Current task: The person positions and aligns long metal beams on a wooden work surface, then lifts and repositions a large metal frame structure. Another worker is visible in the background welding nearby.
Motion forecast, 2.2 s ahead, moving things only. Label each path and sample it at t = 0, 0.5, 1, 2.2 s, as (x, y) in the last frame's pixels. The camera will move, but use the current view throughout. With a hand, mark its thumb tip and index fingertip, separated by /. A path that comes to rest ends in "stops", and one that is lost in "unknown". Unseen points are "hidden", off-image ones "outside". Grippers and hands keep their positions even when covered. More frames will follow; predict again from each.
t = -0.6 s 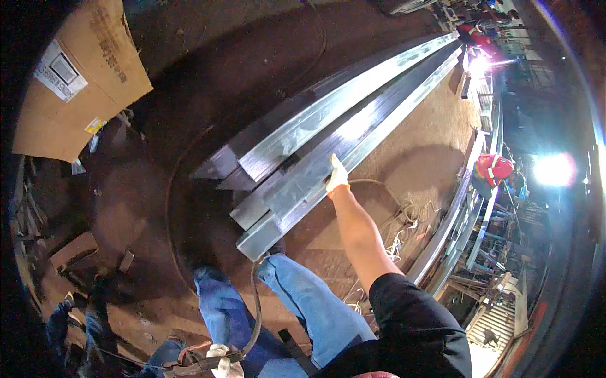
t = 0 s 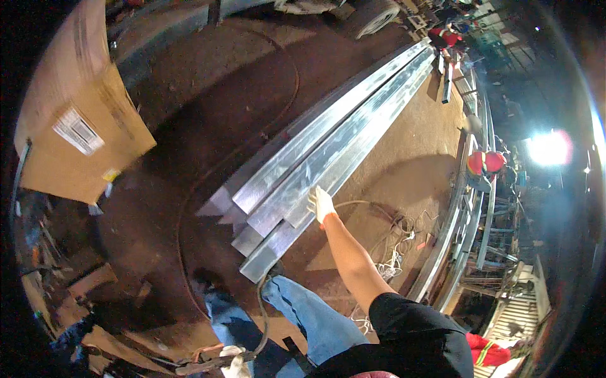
long galvanized metal beam: (341, 146) (372, 117) stops
welding electrode holder with cable: (212, 362) (241, 346) hidden (176, 19)
left hand: (238, 354)/(241, 353) (303, 345)/(294, 338) (276, 7)/outside (201, 20)/(188, 23)
right hand: (316, 185)/(310, 188) (333, 309)/(328, 286) (355, 273)/(354, 268) (340, 355)/(339, 346)

